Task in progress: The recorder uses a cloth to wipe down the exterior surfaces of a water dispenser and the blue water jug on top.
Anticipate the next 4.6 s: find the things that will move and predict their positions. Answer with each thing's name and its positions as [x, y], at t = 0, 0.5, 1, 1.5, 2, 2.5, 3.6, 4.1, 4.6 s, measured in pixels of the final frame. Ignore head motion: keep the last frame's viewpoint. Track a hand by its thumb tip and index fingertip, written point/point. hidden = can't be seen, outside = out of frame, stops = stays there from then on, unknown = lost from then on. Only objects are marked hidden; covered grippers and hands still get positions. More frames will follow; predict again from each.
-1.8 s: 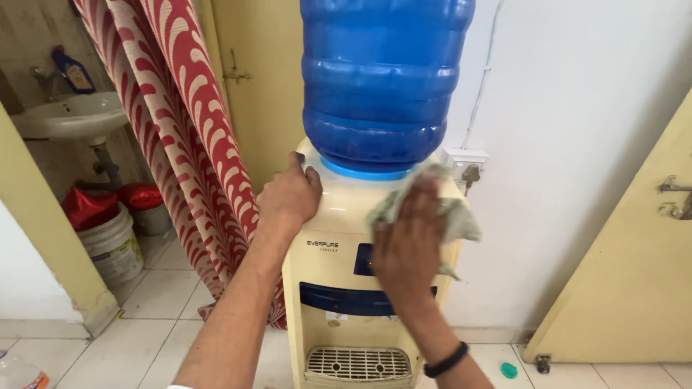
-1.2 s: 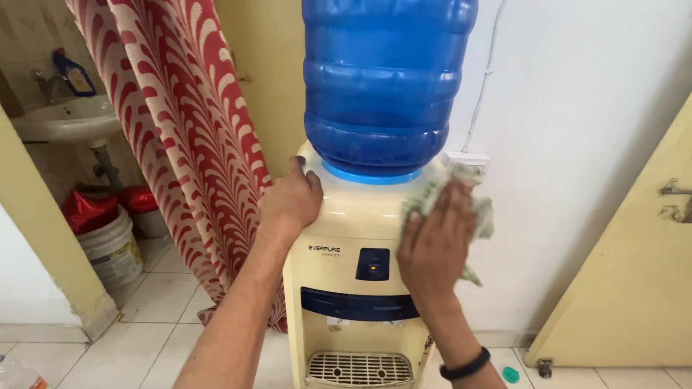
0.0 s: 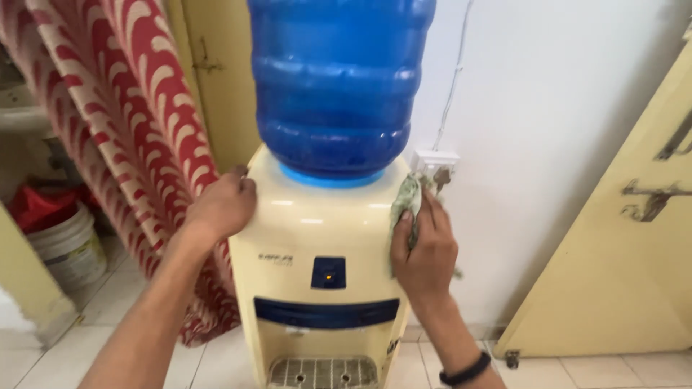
light green checked cloth: [408, 207] [403, 212] [416, 216] [426, 219] [419, 200] [414, 212] [433, 262] [337, 234] [358, 230]
left hand: [248, 179]/[241, 167] [253, 189]/[239, 179] [264, 188]/[246, 176] [270, 182]/[255, 180] [270, 185]/[253, 173] [267, 183]/[248, 172] [271, 180]/[252, 183] [267, 180]/[253, 173] [259, 181]/[247, 170]
right hand: [408, 215]/[419, 190] [383, 182]/[374, 168] [382, 172]/[377, 171] [421, 234]/[411, 229] [418, 172]/[398, 172] [420, 190]/[413, 180] [428, 270]/[436, 251] [318, 266]/[338, 235] [328, 252]/[355, 223]

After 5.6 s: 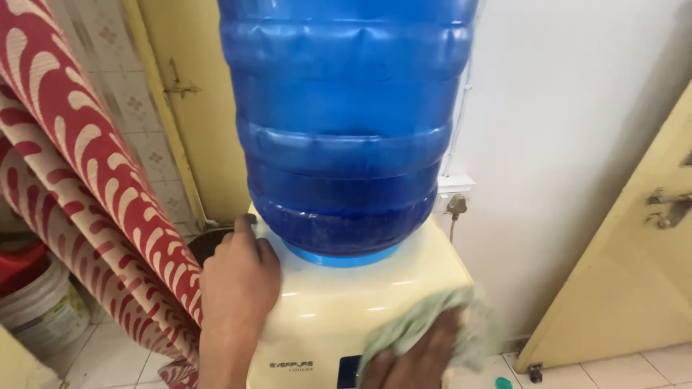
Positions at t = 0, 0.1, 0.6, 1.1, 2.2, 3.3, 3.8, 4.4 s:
light green checked cloth: [443, 289] [448, 289] [456, 307] [440, 324] [441, 340] [459, 288] [440, 235] [464, 311]
left hand: [260, 241]/[249, 219] [258, 241]/[248, 221] [257, 242]/[249, 223] [257, 241]/[248, 224] [239, 251]/[231, 234] [277, 261]/[259, 236] [277, 269]/[265, 239] [277, 268]/[269, 238]

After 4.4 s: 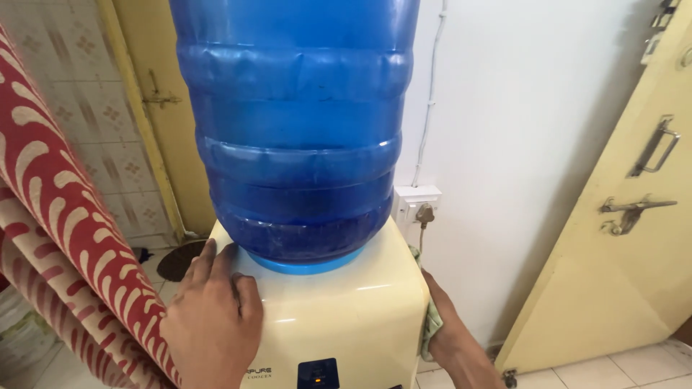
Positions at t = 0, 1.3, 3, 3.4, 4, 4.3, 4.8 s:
light green checked cloth: [430, 317] [412, 339] [415, 302] [432, 110] outside outside outside
left hand: [235, 276]/[229, 246] [235, 275]/[230, 246] [222, 303]/[225, 261] [47, 65]/outside outside outside outside
right hand: [424, 268]/[404, 263] [385, 340]/[424, 304] [380, 327]/[402, 290] [424, 122]/[459, 88] outside outside outside

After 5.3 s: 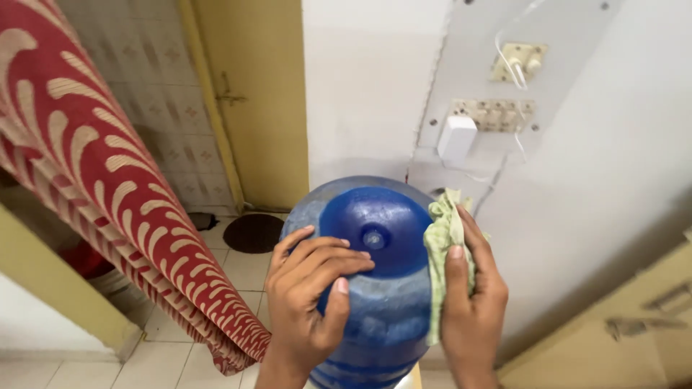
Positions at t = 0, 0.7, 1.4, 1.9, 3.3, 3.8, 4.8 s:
light green checked cloth: [443, 240] [415, 285] [406, 268] [406, 280] [420, 232] [365, 200] [370, 246]
left hand: [343, 280]/[364, 268] [344, 295]/[361, 278] [343, 294]/[359, 278] [351, 295]/[362, 280] [345, 294]/[365, 279] [348, 298]/[367, 279] [328, 264]/[314, 224]
right hand: [451, 252]/[449, 218] [413, 303]/[420, 257] [397, 276]/[392, 240] [392, 308]/[389, 261] [430, 224]/[416, 198] [357, 177]/[337, 162] [371, 254]/[342, 236]

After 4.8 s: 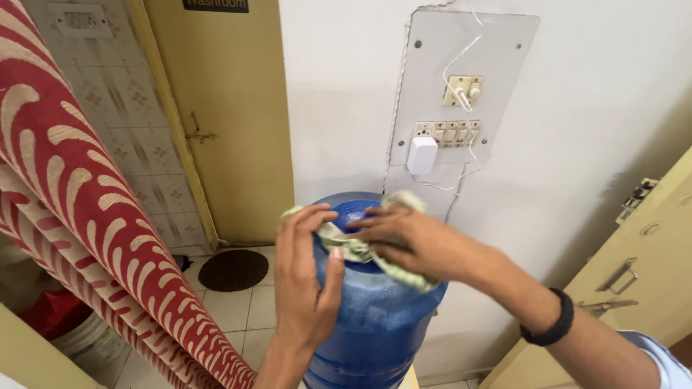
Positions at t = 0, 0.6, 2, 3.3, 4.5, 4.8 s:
light green checked cloth: [370, 244] [361, 244] [369, 227] [361, 251] [354, 216] [333, 247]
left hand: [331, 250]/[323, 218] [344, 249]/[315, 200] [320, 258]/[331, 225] [320, 265]/[315, 217] [310, 265]/[312, 219] [309, 256]/[275, 206]
right hand: [369, 250]/[347, 235] [366, 248]/[358, 237] [379, 254]/[360, 225] [364, 269]/[340, 225] [359, 218]/[346, 183] [333, 231]/[305, 217]

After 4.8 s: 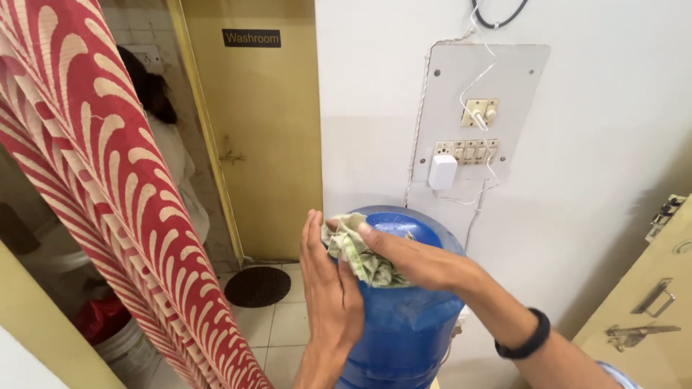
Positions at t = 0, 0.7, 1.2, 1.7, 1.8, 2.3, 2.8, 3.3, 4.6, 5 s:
light green checked cloth: [362, 251] [396, 230] [391, 260] [368, 226] [366, 227] [378, 263] [376, 224] [376, 256] [391, 253] [398, 220]
left hand: [342, 258]/[314, 215] [387, 217]/[373, 194] [388, 261]/[380, 235] [352, 214]/[353, 219] [351, 214]/[349, 214] [358, 257]/[339, 231] [359, 210]/[354, 214] [356, 257]/[334, 234] [375, 237]/[353, 221] [395, 205]/[386, 216]
right hand: [363, 235]/[337, 227] [425, 227]/[426, 208] [410, 211]/[425, 220] [408, 212]/[423, 219] [410, 212]/[420, 215] [410, 211]/[416, 211] [411, 211]/[416, 211] [411, 209]/[417, 211] [427, 207]/[430, 218] [429, 208]/[432, 216]

